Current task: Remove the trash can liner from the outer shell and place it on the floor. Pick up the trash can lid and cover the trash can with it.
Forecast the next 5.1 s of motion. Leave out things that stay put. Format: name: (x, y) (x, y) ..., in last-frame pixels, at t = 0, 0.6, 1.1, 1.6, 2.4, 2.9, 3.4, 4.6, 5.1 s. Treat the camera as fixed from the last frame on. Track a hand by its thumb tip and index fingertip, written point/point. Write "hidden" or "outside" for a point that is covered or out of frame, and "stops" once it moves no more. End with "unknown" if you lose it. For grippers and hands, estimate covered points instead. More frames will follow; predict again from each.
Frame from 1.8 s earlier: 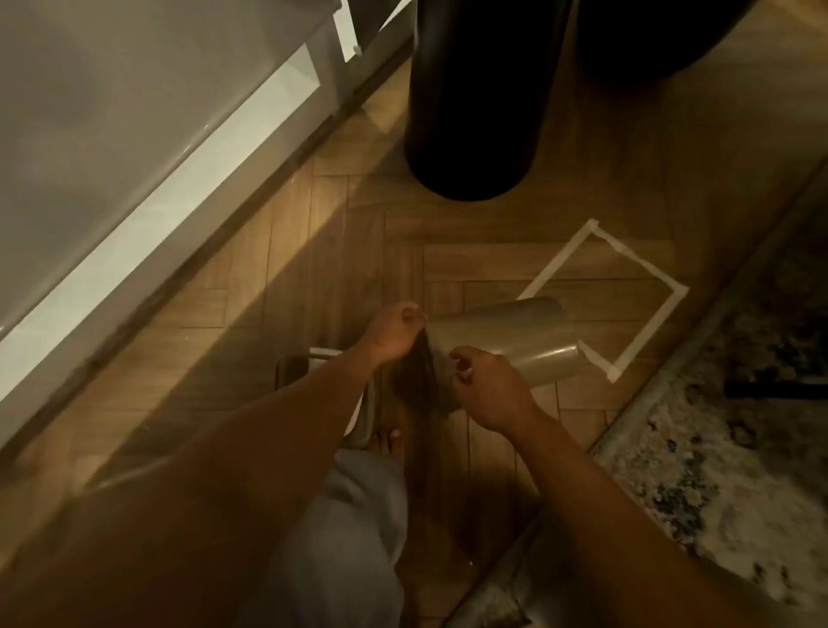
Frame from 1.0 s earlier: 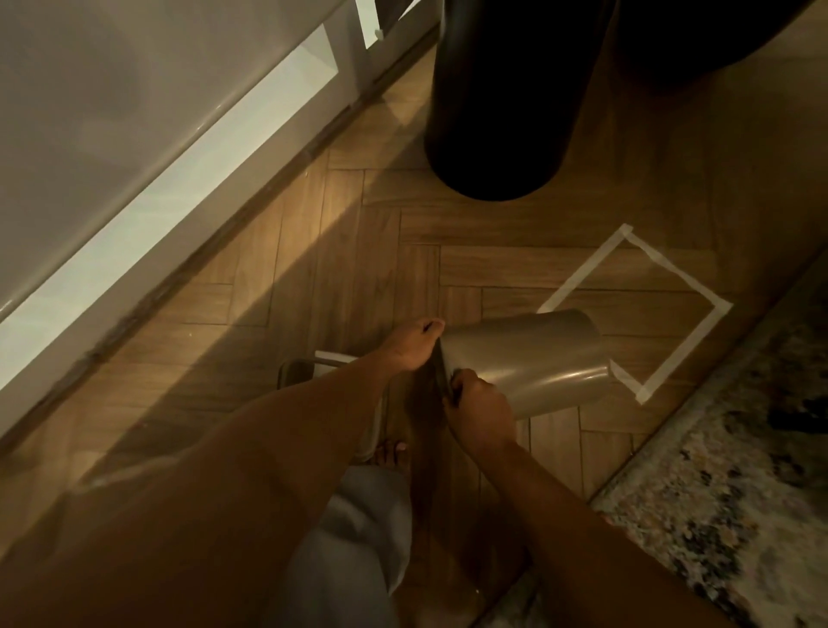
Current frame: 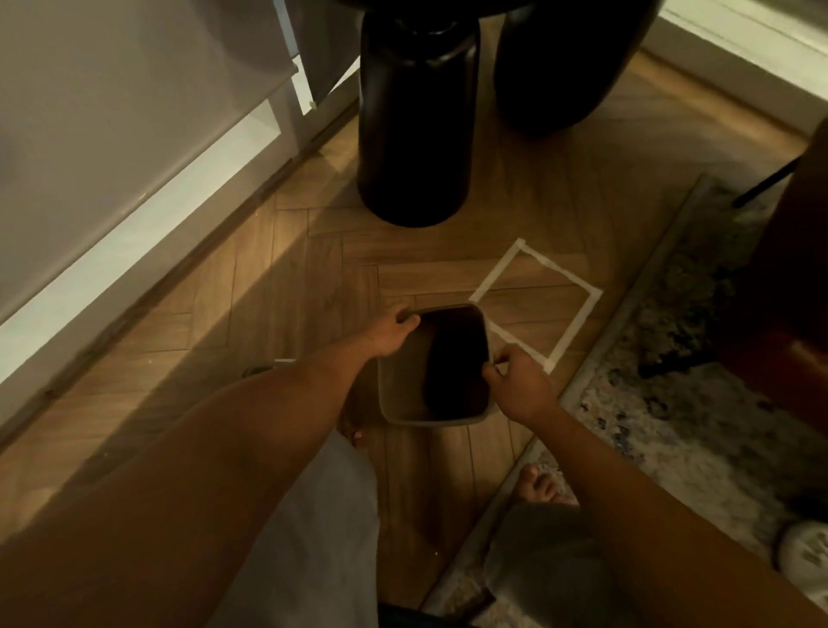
beige plastic trash can body: (436, 365) (477, 377) (496, 392) (494, 391) (489, 385) stops
beige trash can lid with white swing flap: (269, 368) (269, 368) (269, 368) (269, 368) (269, 368) (287, 404) (290, 400) (411, 290) (449, 276)
left hand: (418, 315)/(408, 306) (447, 373)/(443, 325) (458, 435)/(454, 339) (450, 429)/(450, 343) (300, 385)/(273, 367) (281, 366)/(258, 363) (269, 366)/(265, 366) (405, 248)/(400, 255) (442, 247)/(444, 248)
right hand: (486, 364)/(495, 366) (531, 405)/(529, 417) (508, 459)/(540, 400) (493, 458)/(552, 391) (331, 364)/(357, 335) (313, 390)/(330, 376) (314, 392)/(324, 377) (377, 352)/(389, 319) (407, 317)/(408, 312)

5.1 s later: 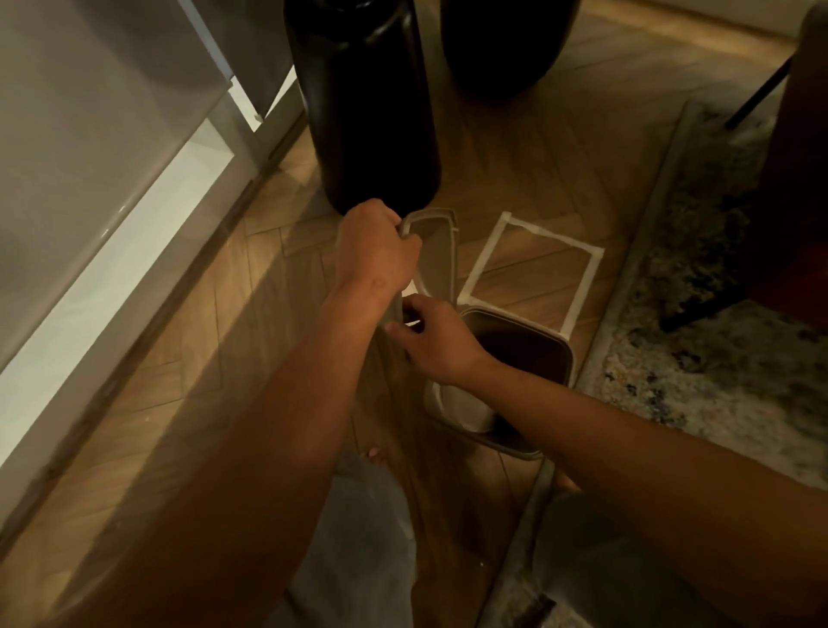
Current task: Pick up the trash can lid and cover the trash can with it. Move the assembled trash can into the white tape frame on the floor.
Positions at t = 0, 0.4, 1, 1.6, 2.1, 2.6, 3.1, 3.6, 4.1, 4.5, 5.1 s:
beige plastic trash can body: (511, 369) (511, 369) (511, 369) (511, 369) (511, 369) (511, 369) (511, 369) (511, 369) (511, 369) (511, 369) (489, 443)
beige trash can lid with white swing flap: (424, 265) (386, 280) (436, 238) (483, 284) (509, 339) (515, 379) (515, 376) (516, 385) (515, 390) (517, 383) (524, 392)
left hand: (410, 234)/(410, 236) (404, 227)/(386, 208) (372, 199)/(357, 199) (434, 246)/(437, 267) (460, 307)/(454, 302) (474, 348)/(458, 327) (471, 346)/(458, 322) (474, 341)/(458, 307) (493, 339)/(474, 298) (491, 334)/(472, 295) (484, 347)/(464, 328)
right hand: (388, 322)/(390, 315) (390, 308)/(392, 319) (516, 215)/(499, 193) (557, 299)/(542, 299) (579, 368)/(577, 376) (572, 417)/(575, 420) (575, 415)/(571, 423) (596, 334)/(600, 322) (538, 351)/(543, 329) (536, 339)/(544, 317) (550, 393)/(570, 375)

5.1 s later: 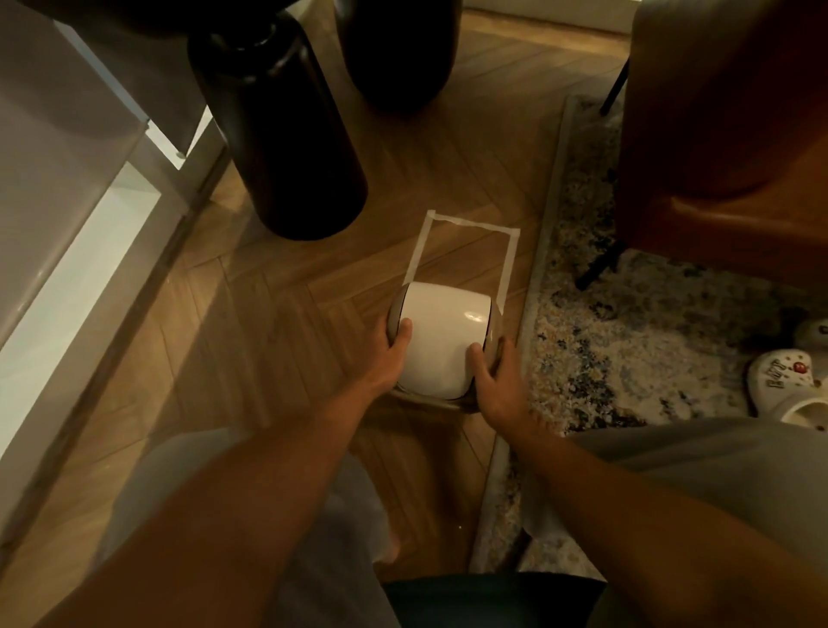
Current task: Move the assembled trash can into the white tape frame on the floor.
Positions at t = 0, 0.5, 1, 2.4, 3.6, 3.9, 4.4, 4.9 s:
beige plastic trash can body: (437, 404) (435, 402) (438, 366) (466, 277) (475, 236) (474, 238) (470, 246) (469, 246)
beige trash can lid with white swing flap: (442, 341) (441, 333) (445, 301) (476, 214) (486, 172) (483, 174) (483, 182) (483, 182)
left hand: (412, 318)/(398, 309) (423, 341)/(391, 324) (427, 302)/(399, 290) (465, 242)/(432, 202) (471, 205)/(450, 147) (459, 220)/(444, 166) (446, 221)/(438, 184) (443, 222)/(434, 189)
right hand: (472, 343)/(492, 330) (447, 368)/(492, 328) (450, 332)/(496, 293) (484, 235)/(518, 208) (500, 202)/(526, 164) (497, 226)/(519, 180) (500, 235)/(520, 188) (498, 238)/(514, 201)

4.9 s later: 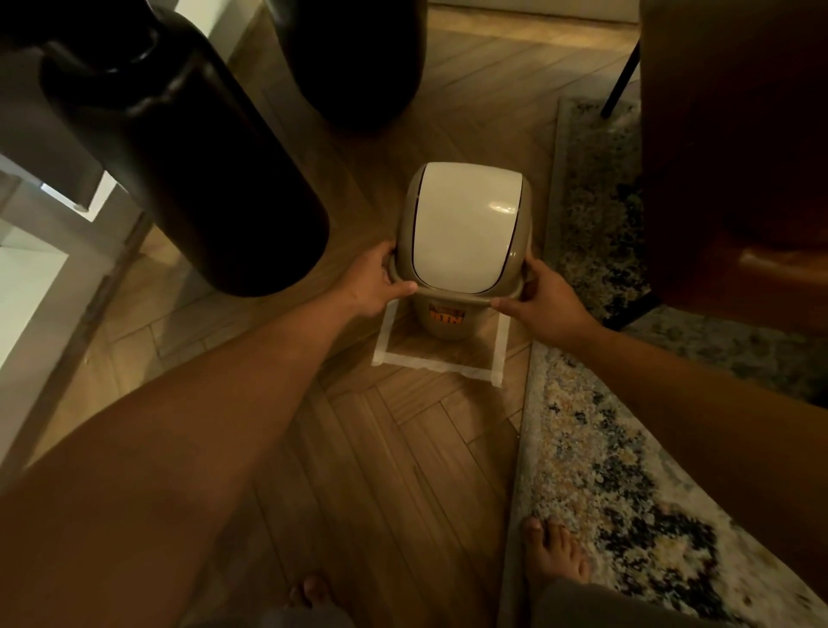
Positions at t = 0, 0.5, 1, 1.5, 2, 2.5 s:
right hand: (490, 305)/(508, 251) (488, 308)/(507, 257) (489, 306)/(510, 249) (492, 307)/(526, 227) stops

